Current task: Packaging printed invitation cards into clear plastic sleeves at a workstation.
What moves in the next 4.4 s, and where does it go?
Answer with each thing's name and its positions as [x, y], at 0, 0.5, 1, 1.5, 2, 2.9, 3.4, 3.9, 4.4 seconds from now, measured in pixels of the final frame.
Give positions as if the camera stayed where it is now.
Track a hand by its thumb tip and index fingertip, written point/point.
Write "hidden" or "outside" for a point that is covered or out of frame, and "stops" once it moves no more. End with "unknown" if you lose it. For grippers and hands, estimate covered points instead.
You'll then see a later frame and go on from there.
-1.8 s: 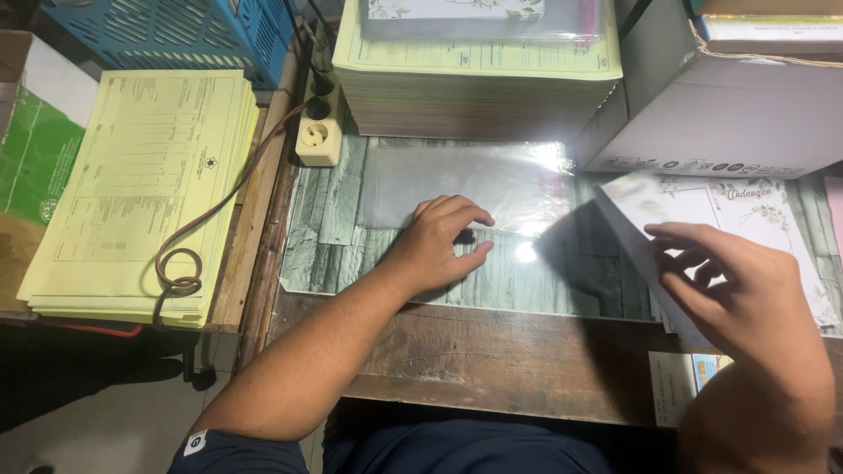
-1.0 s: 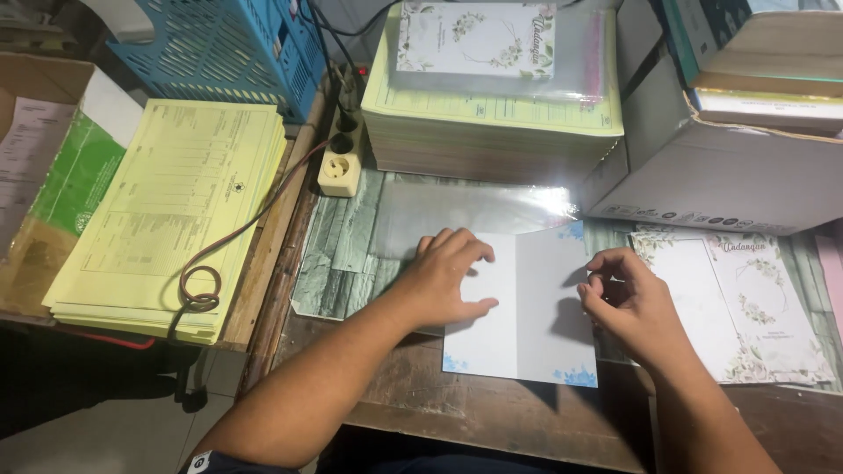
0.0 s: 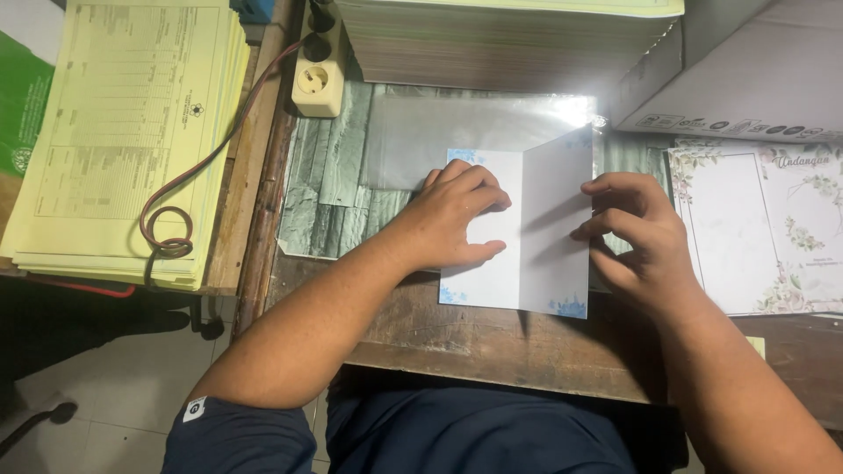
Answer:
floral invitation card: [519, 230] [517, 245] [497, 241] [497, 245] [499, 245] [499, 245] [514, 244] stops
left hand: [499, 245]/[502, 212] [499, 268]/[520, 211] [470, 198]/[493, 133] [504, 269]/[514, 203] [505, 292]/[512, 202] [502, 291]/[516, 194] [488, 202]/[479, 159] [490, 206]/[477, 165] [503, 224]/[486, 161]
right hand: [590, 229]/[581, 233] [581, 260]/[557, 236] [520, 288]/[501, 233] [521, 283]/[515, 223] [526, 337]/[523, 216] [551, 328]/[541, 280] [542, 249]/[549, 218] [545, 249]/[553, 211] [544, 244]/[554, 205]

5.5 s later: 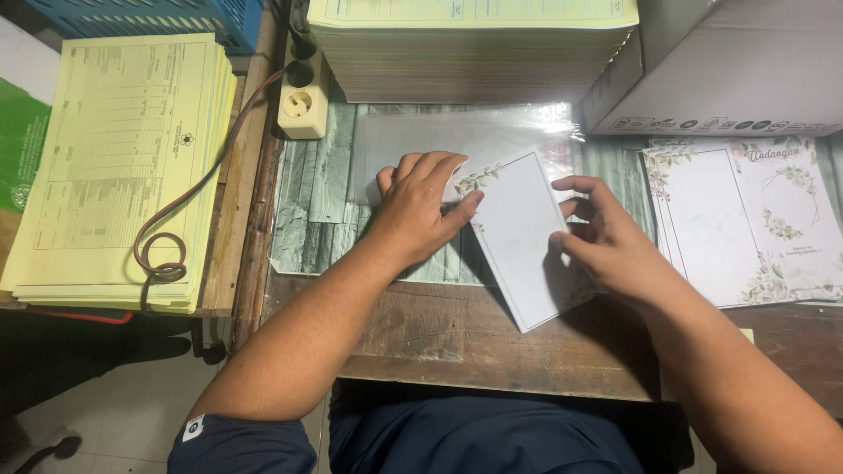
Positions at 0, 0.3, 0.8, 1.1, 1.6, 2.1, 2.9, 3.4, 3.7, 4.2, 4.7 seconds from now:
floral invitation card: [524, 241] [632, 217] [647, 211] [670, 209] [538, 245] [518, 302] [556, 222] [598, 147] [651, 129] [636, 132] [645, 130]
clear plastic sleeve: [465, 151] [465, 151] [461, 156] [511, 164] [477, 190] [476, 251] [467, 236] [462, 251] [470, 265] [476, 311] [480, 306]
left hand: [479, 199]/[462, 164] [478, 213]/[448, 163] [468, 209]/[467, 210] [456, 181]/[463, 177] [449, 180]/[454, 187] [459, 179]/[465, 173] [455, 183]/[464, 178] [454, 186]/[463, 180] [472, 210]/[480, 184] [489, 238]/[501, 211] [482, 247]/[491, 238]
right hand: [559, 243]/[558, 189] [613, 186]/[618, 189] [626, 175]/[620, 172] [660, 175]/[634, 183] [575, 228]/[560, 236] [531, 277]/[524, 295] [587, 214]/[578, 202] [607, 186]/[637, 191] [630, 177]/[658, 162] [624, 180]/[645, 168] [632, 177]/[664, 166]

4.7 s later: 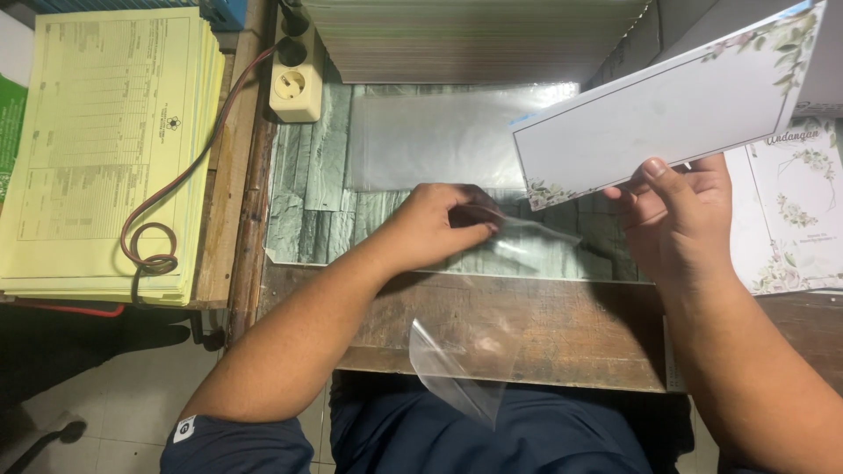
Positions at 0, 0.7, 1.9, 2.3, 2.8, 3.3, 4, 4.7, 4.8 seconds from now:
floral invitation card: [663, 112] [653, 113] [552, 177] [516, 220] [516, 221] [472, 268] [465, 279] [521, 264] [521, 244]
clear plastic sleeve: [485, 296] [487, 278] [465, 281] [466, 275] [467, 269] [469, 268] [472, 272] [521, 251] [522, 232]
left hand: [487, 236]/[497, 226] [489, 216]/[493, 187] [493, 213]/[490, 193] [495, 213]/[491, 194] [492, 220]/[492, 206] [495, 221]/[493, 202] [493, 213]/[493, 192] [486, 208]/[499, 191] [491, 226]/[501, 198]
right hand: [648, 162]/[681, 150] [634, 162]/[652, 146] [609, 174]/[647, 108] [576, 206]/[581, 155] [587, 195]/[587, 169] [559, 234]/[543, 219] [543, 248]/[530, 223] [590, 191]/[596, 163] [600, 181]/[614, 148]

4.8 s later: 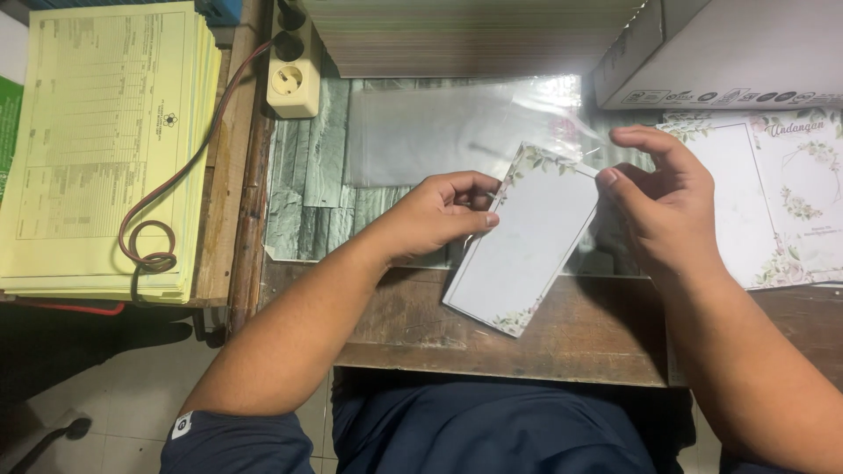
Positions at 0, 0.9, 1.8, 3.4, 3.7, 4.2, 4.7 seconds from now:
floral invitation card: [523, 238] [536, 208] [524, 267] hidden outside outside outside
clear plastic sleeve: [524, 226] [531, 190] [517, 240] hidden outside outside outside
left hand: [492, 220]/[503, 192] [486, 204]/[492, 178] [481, 167]/[481, 166] unknown
right hand: [603, 174]/[618, 140] [576, 198]/[585, 169] [549, 246]/[539, 223] [563, 209]/[541, 198] [560, 208]/[541, 203] [561, 211]/[545, 202] [657, 192]/[708, 157]

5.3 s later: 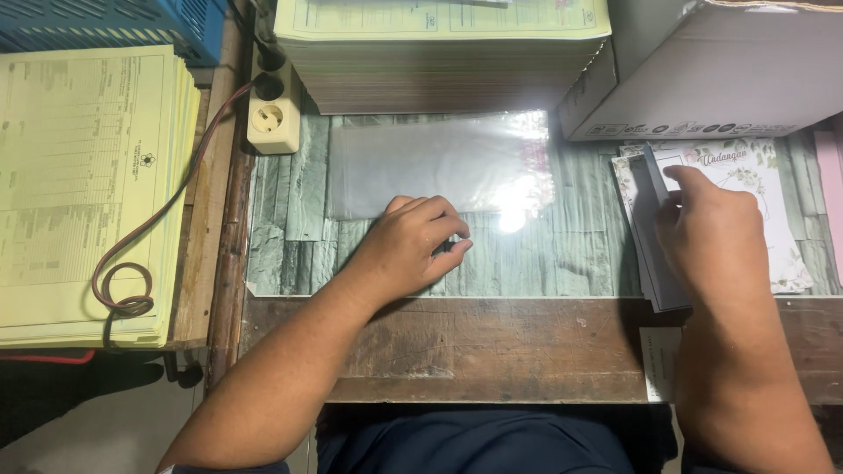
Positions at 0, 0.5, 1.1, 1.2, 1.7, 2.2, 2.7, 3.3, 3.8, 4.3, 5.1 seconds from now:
floral invitation card: [711, 221] [717, 217] [720, 213] [719, 212] [595, 231] [523, 252] [515, 269] [504, 268] [486, 270] [475, 270] [477, 272]
left hand: [466, 248]/[465, 243] [469, 249]/[465, 244] [478, 260]/[466, 244] [479, 259]/[466, 245] [477, 274]/[481, 188] [448, 207]/[432, 156] [464, 277]/[464, 229] [462, 275]/[462, 228] [452, 262]/[455, 208] [462, 286]/[457, 207] [461, 292]/[454, 210]
right hand: [667, 206]/[662, 178] [706, 200]/[700, 160] [698, 194]/[716, 155] [682, 198]/[704, 164] [599, 305]/[590, 287] [603, 205]/[619, 196] [561, 221]/[570, 205] [522, 269]/[501, 231] [505, 277]/[488, 249] [483, 300]/[461, 252] [493, 311]/[490, 228]

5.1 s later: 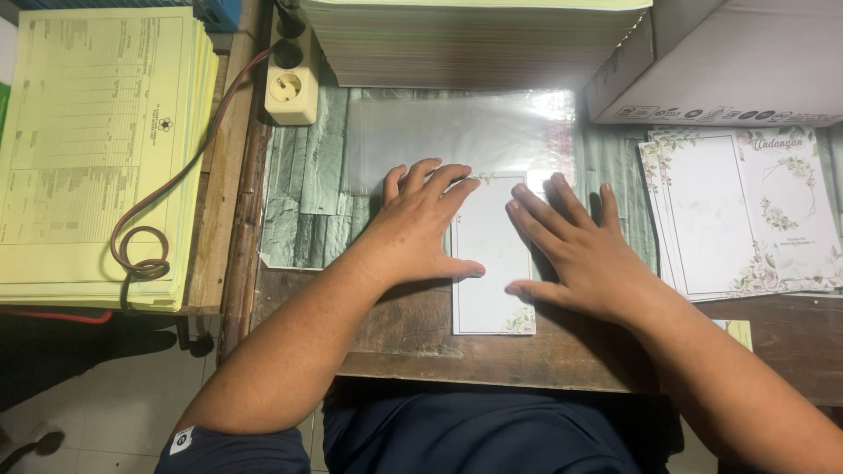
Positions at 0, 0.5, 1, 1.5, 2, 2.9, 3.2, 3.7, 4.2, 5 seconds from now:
floral invitation card: [493, 253] [492, 252] [493, 250] [493, 251] [494, 251] [527, 306] [535, 332] [534, 327] [547, 265] [530, 304]
clear plastic sleeve: [458, 142] [458, 142] [458, 142] [458, 142] [458, 142] [458, 142] [458, 142] [465, 140] [495, 156] [489, 222]
left hand: [476, 272]/[474, 188] [481, 278]/[477, 182] [482, 277]/[475, 174] [482, 273]/[469, 170] [483, 274]/[472, 171] [472, 187]/[480, 152] [471, 208]/[478, 180] [474, 194]/[473, 193] [441, 154]/[441, 162] [463, 184]/[447, 189]
right hand: [507, 293]/[508, 209] [520, 288]/[515, 204] [547, 348]/[541, 331] [533, 253]/[528, 218] [538, 239]/[524, 209] [539, 270]/[542, 281] [539, 296]/[542, 305] [540, 296]/[547, 304] [577, 249]/[579, 251] [544, 268]/[545, 279]

